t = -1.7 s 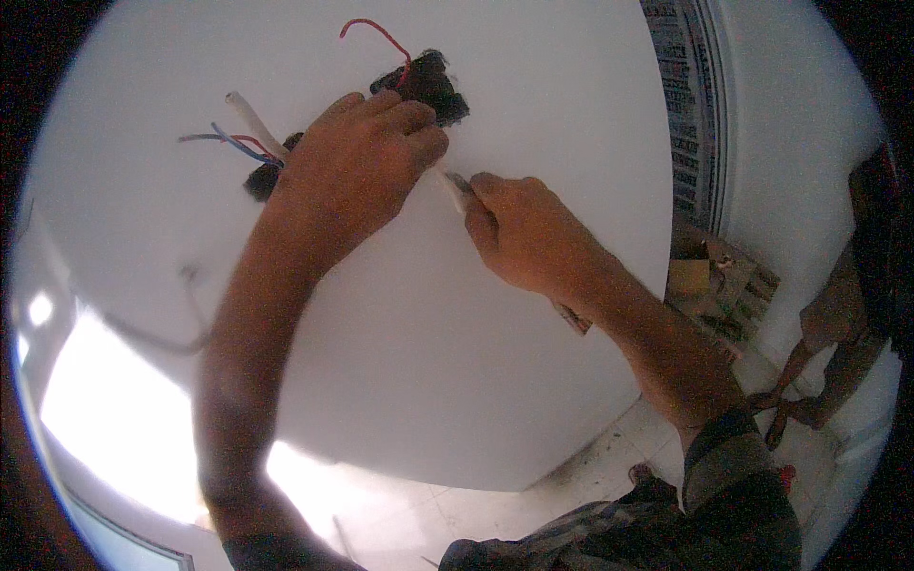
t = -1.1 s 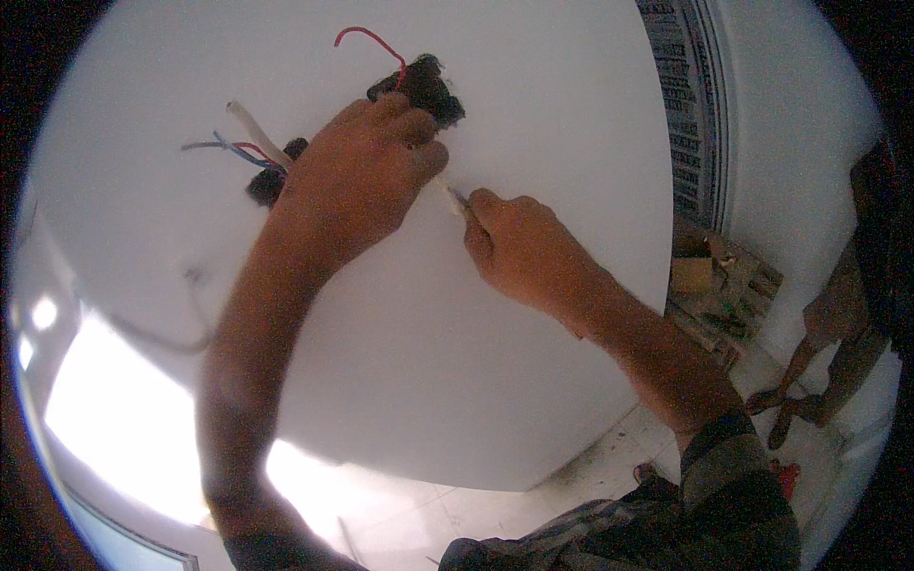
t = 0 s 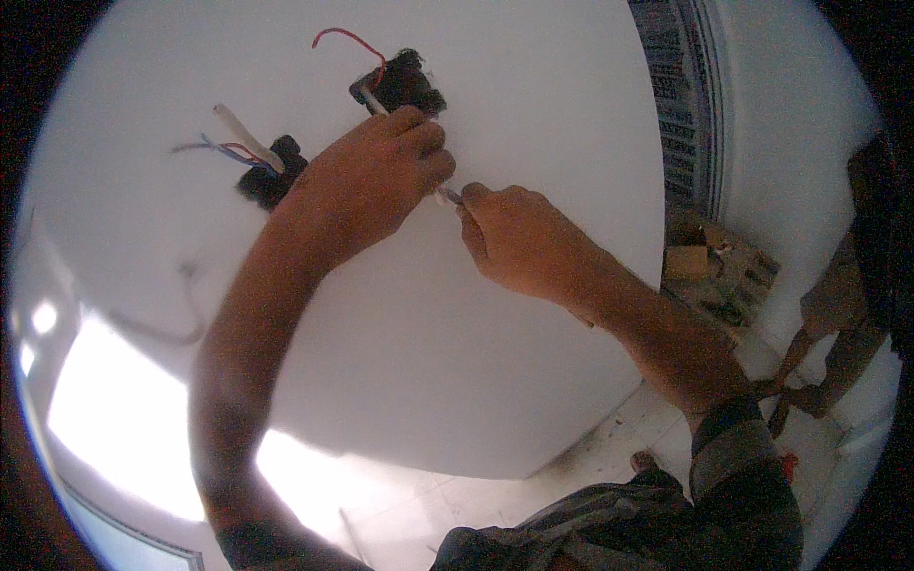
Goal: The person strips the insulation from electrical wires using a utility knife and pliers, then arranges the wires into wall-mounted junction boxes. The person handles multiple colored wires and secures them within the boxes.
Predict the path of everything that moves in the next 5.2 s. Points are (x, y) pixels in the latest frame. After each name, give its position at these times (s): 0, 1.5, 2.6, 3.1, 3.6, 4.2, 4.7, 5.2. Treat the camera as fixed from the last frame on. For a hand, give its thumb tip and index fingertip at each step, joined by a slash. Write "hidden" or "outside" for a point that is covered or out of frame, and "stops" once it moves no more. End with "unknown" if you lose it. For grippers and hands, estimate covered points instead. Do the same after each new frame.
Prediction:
utility knife: (514, 254) (666, 225) (542, 182) (539, 181) (543, 184) (554, 191) (571, 174) (574, 185)
white cable with blue and black cores: (400, 143) (519, 132) (437, 141) (433, 146) (439, 135) (450, 128) (449, 124) (456, 132)
left hand: (423, 185)/(428, 173) (523, 155)/(530, 127) (470, 186)/(463, 202) (462, 184)/(457, 202) (476, 181)/(472, 194) (496, 177)/(491, 177) (483, 190)/(470, 182) (497, 194)/(485, 202)
right hand: (468, 222)/(482, 219) (636, 203)/(631, 221) (492, 200)/(502, 203) (487, 198)/(492, 203) (492, 200)/(502, 207) (501, 206)/(512, 204) (510, 174)/(513, 186) (509, 187)/(531, 201)

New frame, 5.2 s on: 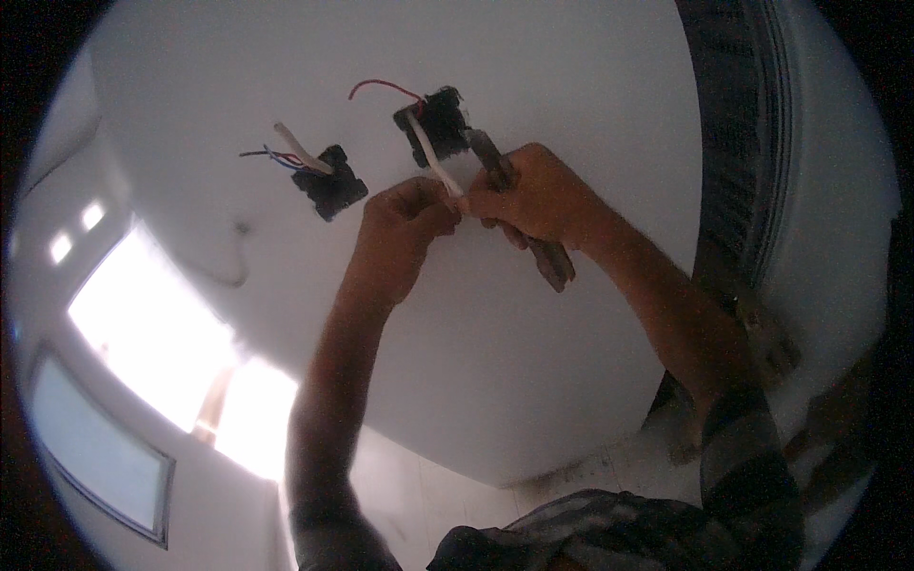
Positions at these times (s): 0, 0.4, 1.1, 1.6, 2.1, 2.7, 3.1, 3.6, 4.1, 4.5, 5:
utility knife: (520, 206) (549, 216) (515, 196) (467, 173) (488, 226) (461, 190) (443, 167) (410, 146) (577, 394) (563, 375) (578, 364)
white cable with blue and black cores: (433, 160) (464, 157) (439, 153) (412, 135) (437, 157) (400, 105) (421, 129) hidden hidden hidden hidden
long red wire: (386, 83) (386, 83) (386, 83) (386, 83) (386, 83) (392, 53) (411, 83) (397, 90) (394, 38) stops
left hand: (455, 206)/(452, 211) (489, 199)/(484, 199) (449, 180)/(442, 187) (388, 115)/(384, 119) (363, 64)/(361, 86) (387, 46)/(363, 66) (400, 71)/(381, 85) (374, 72)/(365, 79) (419, 159)/(408, 147) (426, 133)/(411, 116) (398, 142)/(386, 120)
right hand: (465, 202)/(484, 214) (500, 196)/(521, 212) (474, 171)/(480, 194) (442, 185)/(459, 189) (481, 242)/(491, 235) (433, 149)/(423, 116) (461, 177)/(458, 161) (411, 162)/(417, 151) (562, 355)/(561, 372) (557, 370)/(551, 367) (578, 370)/(567, 359)

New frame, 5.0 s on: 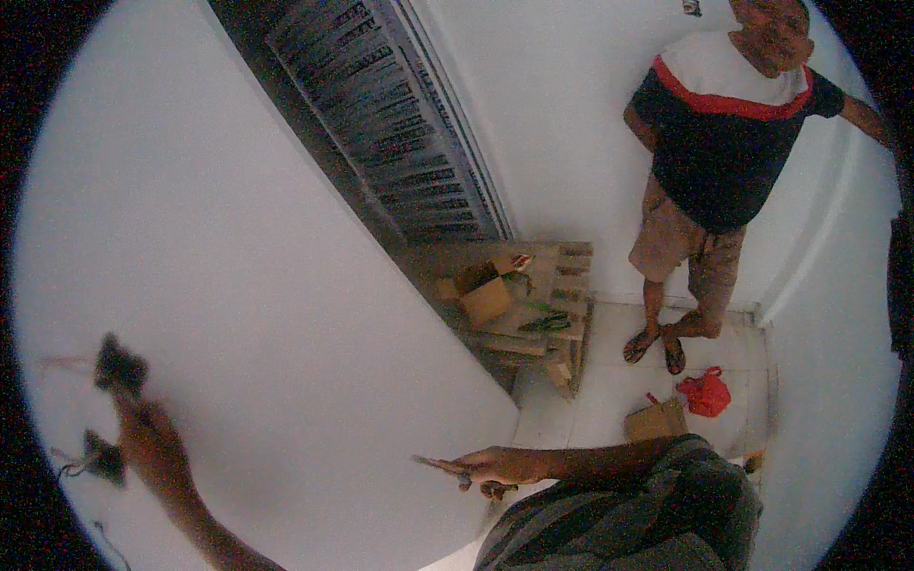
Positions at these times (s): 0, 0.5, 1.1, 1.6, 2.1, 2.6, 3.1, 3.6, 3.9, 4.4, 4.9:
utility knife: (463, 471) (463, 446) (535, 337) (116, 399) (148, 342) (140, 343) (145, 352) (143, 352) (129, 346) (132, 385) (132, 372)
white cable with blue and black cores: hidden hidden (56, 409) (48, 392) (86, 338) (81, 343) (82, 352) (81, 343) (77, 349) (83, 386) (80, 365)
left hand: (144, 404)/(120, 382) (146, 412)/(136, 405) (201, 481)/(130, 450) (187, 484)/(122, 454) (200, 407)/(149, 387) (198, 399)/(150, 390) (198, 407)/(152, 395) (188, 390)/(156, 382) (188, 388)/(154, 378) (197, 414)/(166, 405) (185, 415)/(169, 411)
right hand: (468, 477)/(450, 473) (472, 456)/(451, 444) (616, 348)/(581, 269) (194, 367)/(102, 406) (201, 310)/(138, 343) (201, 296)/(131, 336) (199, 318)/(141, 340) (186, 326)/(139, 329) (171, 324)/(132, 320) (167, 360)/(133, 357) (170, 345)/(140, 343)

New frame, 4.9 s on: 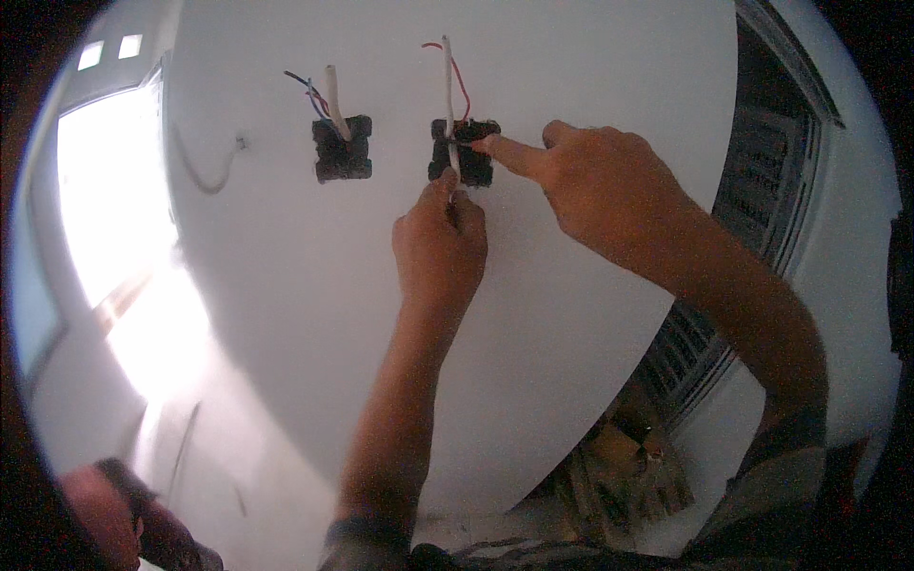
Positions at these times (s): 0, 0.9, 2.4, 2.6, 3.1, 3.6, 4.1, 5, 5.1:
utility knife: (497, 147) (525, 115) (482, 58) (485, 52) (448, 66) (410, 89) (474, 73) (446, 77) (447, 77)
white cable with blue and black cores: (448, 91) (475, 71) (422, 86) (424, 83) (390, 91) (372, 106) (414, 82) (396, 85) (396, 87)
left hand: (467, 197)/(453, 182) (481, 166)/(481, 184) (405, 89)/(415, 90) (414, 85)/(419, 85) (374, 88)/(382, 96) (364, 108)/(374, 112) (342, 115)/(353, 121) (391, 94)/(389, 89) (390, 97)/(387, 91)
right hand: (541, 175)/(518, 148) (562, 140)/(543, 122) (435, 98)/(446, 86) (431, 95)/(443, 84) (392, 101)/(409, 95) (368, 111)/(380, 99) (435, 70)/(438, 71) (395, 86)/(399, 90) (395, 89)/(397, 92)

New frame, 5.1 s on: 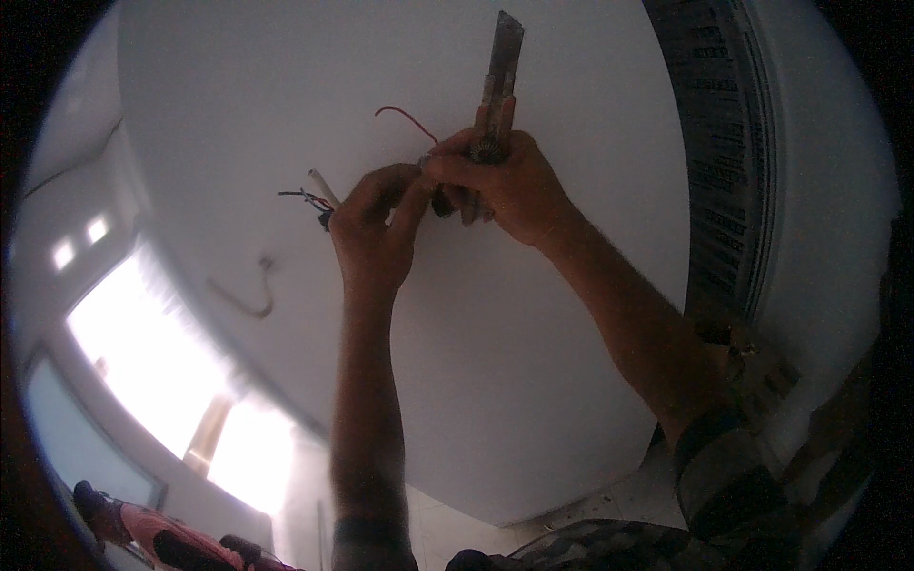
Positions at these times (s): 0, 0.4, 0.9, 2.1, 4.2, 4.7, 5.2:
utility knife: (494, 117) (477, 133) (499, 64) (509, 143) (686, 350) (696, 390) hidden
white cable with blue and black cores: (426, 163) (423, 208) (446, 167) (444, 193) hidden hidden hidden
left hand: (425, 181)/(412, 172) (419, 226)/(404, 220) (398, 282)/(395, 275) (436, 216)/(416, 197) (447, 214)/(448, 190) (405, 197)/(403, 204) (389, 233)/(391, 242)
right hand: (430, 167)/(430, 169) (432, 181)/(444, 192) (468, 102)/(487, 108) (452, 206)/(453, 198) (646, 368)/(641, 341) (671, 396)/(692, 371) unknown

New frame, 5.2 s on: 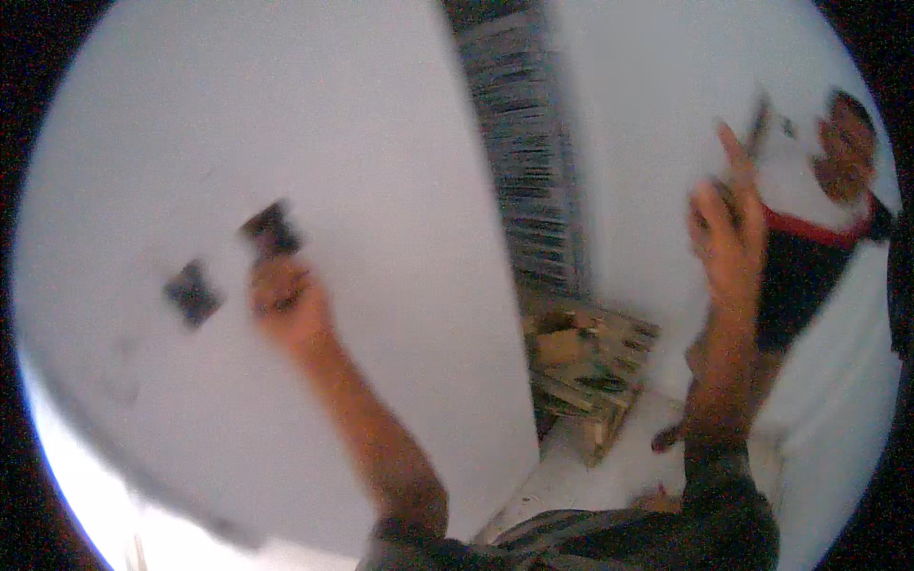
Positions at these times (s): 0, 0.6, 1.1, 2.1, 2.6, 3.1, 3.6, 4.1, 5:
utility knife: (738, 178) (628, 276) (611, 279) (571, 303) (563, 316) (560, 328) (557, 338) (547, 339) (554, 356)
white cable with blue and black cores: hidden (274, 232) (281, 244) (228, 185) (229, 175) (230, 165) (240, 172) stops
long red wire: (251, 164) (251, 164) (251, 164) (244, 165) (248, 162) (262, 138) stops
left hand: (252, 276)/(255, 286) (259, 237)/(270, 250) (270, 243)/(277, 230) (238, 167)/(236, 181) (244, 176)/(247, 165) (254, 168)/(239, 167) (268, 203)/(257, 195) (268, 206)/(258, 214) (190, 241)/(164, 244)
right hand: (695, 186)/(715, 134) (605, 281)/(598, 262) (589, 297)/(588, 274) (556, 326)/(548, 307) (548, 334)/(537, 319) (550, 347)/(539, 332) (549, 358)/(537, 344) (544, 360)/(533, 348) (549, 376)/(538, 366)

